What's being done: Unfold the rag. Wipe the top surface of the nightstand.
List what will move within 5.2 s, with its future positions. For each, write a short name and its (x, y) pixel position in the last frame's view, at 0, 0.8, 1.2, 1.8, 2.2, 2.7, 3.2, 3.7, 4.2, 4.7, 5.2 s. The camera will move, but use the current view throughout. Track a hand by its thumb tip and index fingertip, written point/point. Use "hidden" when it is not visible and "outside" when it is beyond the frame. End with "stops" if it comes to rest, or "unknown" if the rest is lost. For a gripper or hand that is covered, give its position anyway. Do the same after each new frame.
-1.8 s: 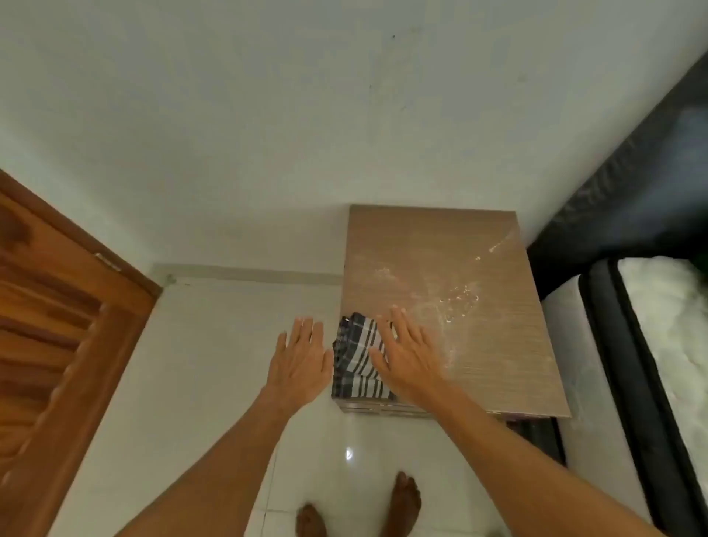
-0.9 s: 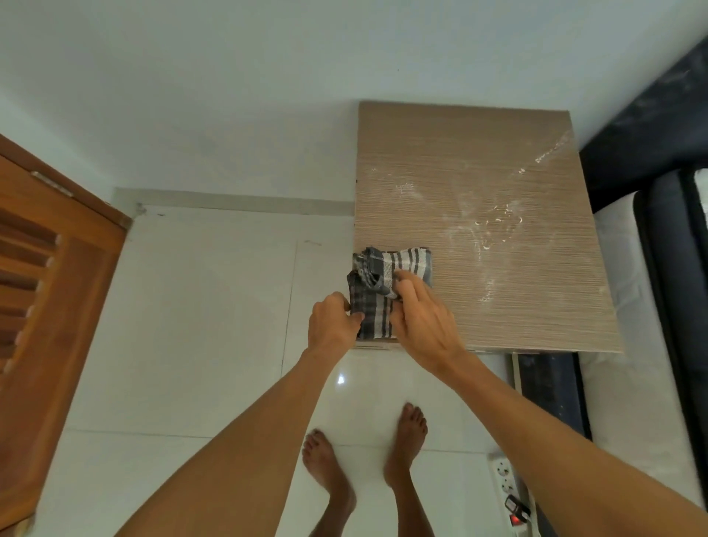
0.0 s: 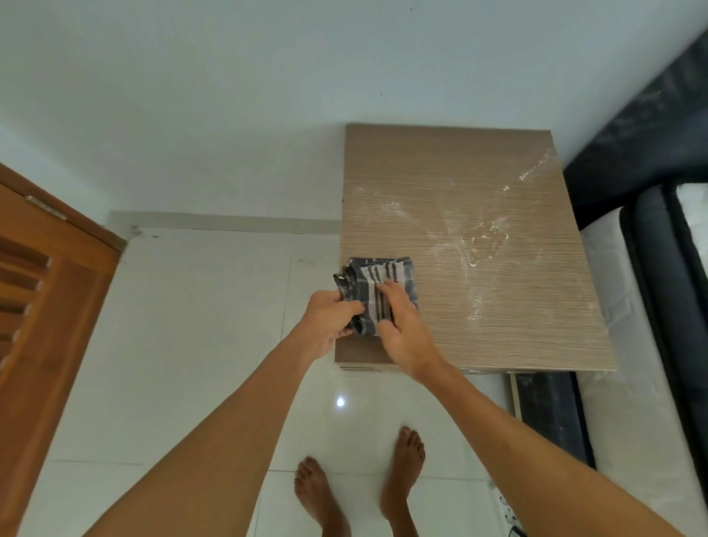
dark plaid rag: (376, 290) (415, 267) (411, 138) (383, 137) (385, 186) (387, 259) (372, 334) (422, 242) (424, 147) (428, 195) (421, 257)
left hand: (365, 310)/(367, 303) (362, 259)/(366, 259) (358, 245)/(356, 208) (354, 246)/(353, 208) (339, 238)/(339, 199) (335, 227)/(354, 213) (340, 253)/(352, 240) (380, 248)/(372, 216) (389, 249)/(379, 202) (380, 243)/(378, 202) (362, 246)/(373, 213)
right hand: (375, 321)/(373, 287) (425, 265)/(417, 261) (415, 164)/(411, 150) (345, 153)/(362, 126) (357, 204)/(354, 176) (358, 280)/(365, 239) (372, 373)/(344, 321) (430, 266)/(412, 227) (404, 167)/(403, 137) (403, 207)/(402, 180) (393, 268)/(399, 231)

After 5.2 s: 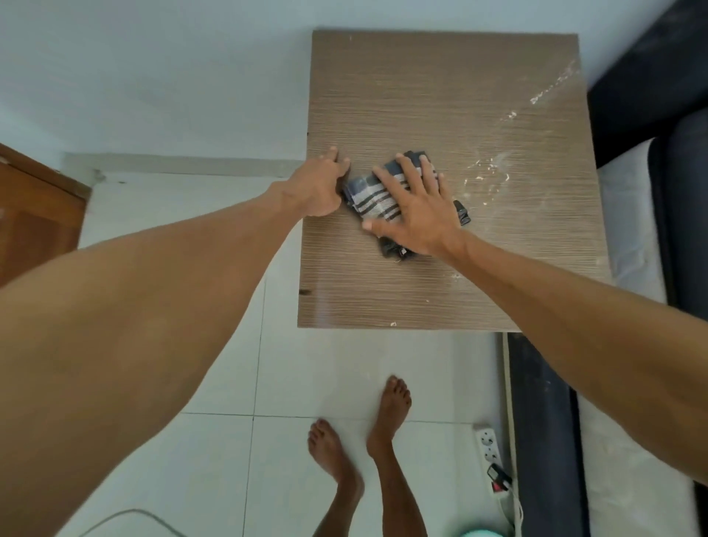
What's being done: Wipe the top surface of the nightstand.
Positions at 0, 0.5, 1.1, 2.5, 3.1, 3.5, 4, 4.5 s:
dark plaid rag: (400, 204) (379, 305) (472, 190) (457, 240) (479, 306) (532, 71) (524, 86) (515, 217)
left hand: (330, 191)/(345, 148) (348, 233)/(357, 184) (406, 199)/(387, 163) (405, 206)/(395, 173) (426, 203)/(414, 166) (474, 168)/(457, 122) (474, 165)/(456, 124) (471, 171)/(460, 131)
right hand: (367, 218)/(376, 172) (357, 335)/(346, 289) (469, 223)/(449, 169) (435, 258)/(433, 217) (483, 341)/(450, 302) (537, 90)/(530, 48) (508, 103)/(516, 65) (499, 239)/(495, 198)

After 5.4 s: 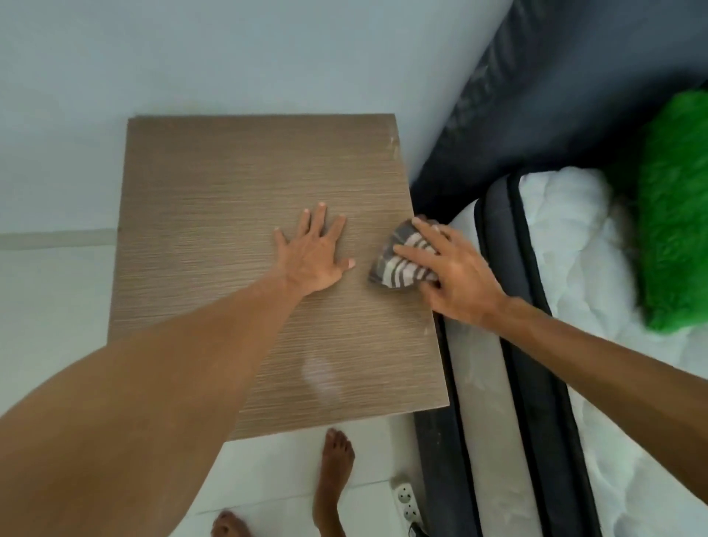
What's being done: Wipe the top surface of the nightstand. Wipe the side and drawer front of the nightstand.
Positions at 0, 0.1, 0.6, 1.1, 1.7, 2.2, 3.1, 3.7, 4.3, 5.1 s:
dark plaid rag: (409, 257) (399, 195) (371, 146) (391, 264) (414, 413) (433, 415) (398, 428) (387, 424) (286, 442) (288, 444)
left hand: (355, 257)/(342, 211) (358, 249)/(345, 201) (357, 246)/(344, 199) (349, 263)/(341, 217) (305, 378)/(308, 328) (255, 444)/(263, 389) (156, 497)/(118, 462) (140, 456)/(141, 425) (134, 461)/(141, 423) (130, 475)/(131, 427)
right hand: (421, 280)/(401, 248) (412, 218)/(398, 185) (358, 155)/(372, 129) (381, 279)/(395, 242) (416, 450)/(417, 397) (419, 444)/(445, 398) (389, 448)/(421, 419) (389, 421)/(424, 407) (278, 460)/(298, 420) (288, 466)/(316, 428)

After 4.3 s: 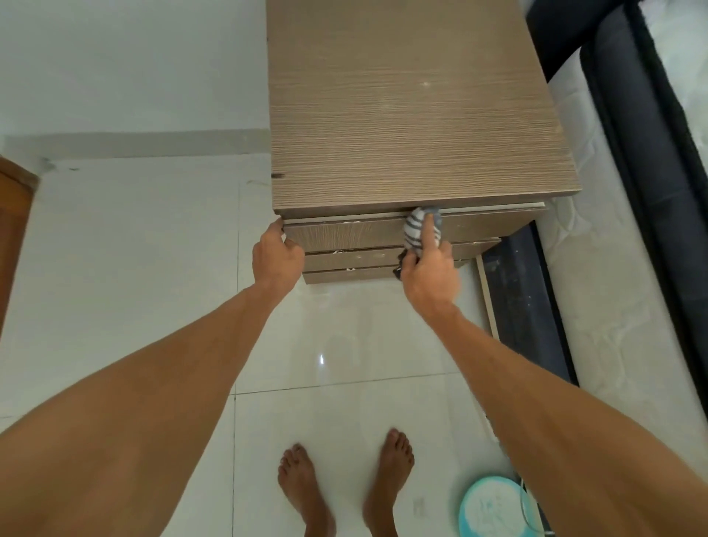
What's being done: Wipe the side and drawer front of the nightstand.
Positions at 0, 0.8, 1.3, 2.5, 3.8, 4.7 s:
dark plaid rag: (419, 235) (423, 234) (318, 236) (500, 218) (372, 238) (419, 239)
left hand: (285, 243)/(285, 220) (284, 251)/(279, 217) (282, 251)/(283, 213) (346, 279)/(346, 221) (277, 222)/(283, 230) (279, 219)/(282, 226)
right hand: (413, 250)/(431, 214) (424, 251)/(451, 217) (328, 256)/(321, 218) (523, 248)/(505, 207) (383, 229)/(382, 222) (414, 240)/(450, 238)

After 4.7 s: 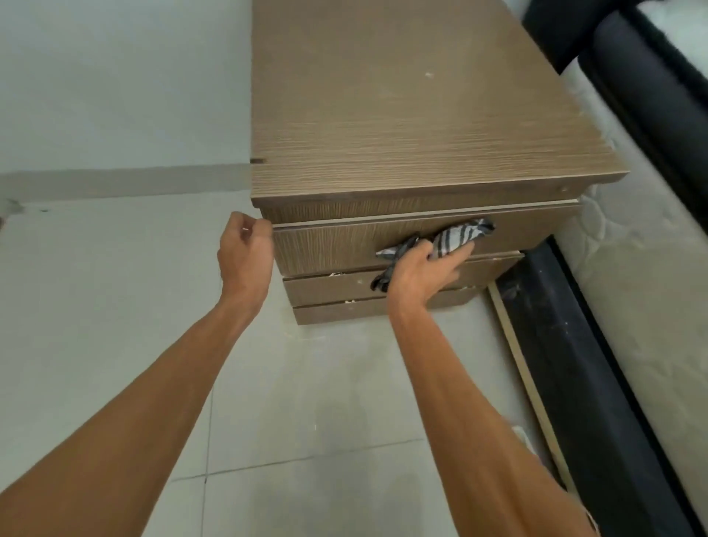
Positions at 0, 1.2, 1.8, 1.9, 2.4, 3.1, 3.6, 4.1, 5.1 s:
dark plaid rag: (434, 248) (538, 268) (457, 286) (430, 290) (342, 305) (474, 290) (319, 311) (334, 312) (509, 295)
left hand: (261, 221)/(265, 231) (256, 255)/(264, 250) (276, 279)/(284, 281) (276, 279)/(284, 282) (284, 275)/(281, 287) (280, 282)/(281, 290) (256, 290)/(287, 290) (269, 297)/(278, 293) (326, 306)/(315, 283)
right hand: (429, 249)/(471, 246) (542, 272)/(566, 257) (449, 284)/(478, 263) (423, 289)/(445, 266) (341, 312)/(338, 282) (467, 289)/(488, 268) (315, 311)/(313, 282) (329, 322)/(320, 295) (513, 298)/(542, 287)

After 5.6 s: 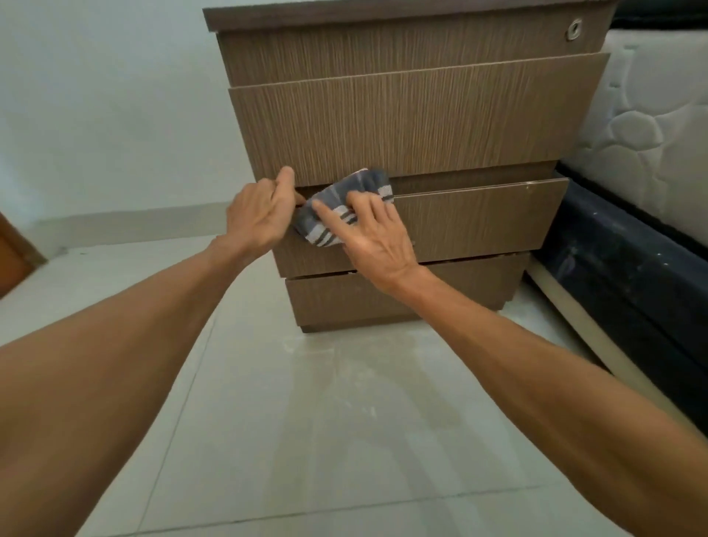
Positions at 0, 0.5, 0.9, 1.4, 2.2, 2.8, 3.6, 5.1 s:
dark plaid rag: (345, 206) (332, 256) (441, 245) (574, 239) (429, 257) (414, 323) (447, 308) (523, 272)
bottom wooden nightstand drawer: (404, 295) (404, 295) (404, 295) (404, 295) (404, 295) (404, 295) (411, 293) (402, 311)
left hand: (281, 166)/(300, 199) (290, 176)/(298, 208) (301, 185)/(293, 213) (317, 187)/(304, 212) (313, 193)/(312, 217) (267, 252)/(255, 241) (286, 263)/(287, 279) (277, 288)/(279, 300)
right hand: (353, 227)/(326, 195) (329, 293)/(295, 272) (451, 279)/(403, 259) (574, 252)/(613, 214) (424, 263)/(443, 235) (416, 316)/(425, 298) (446, 299)/(460, 277) (521, 267)/(542, 245)

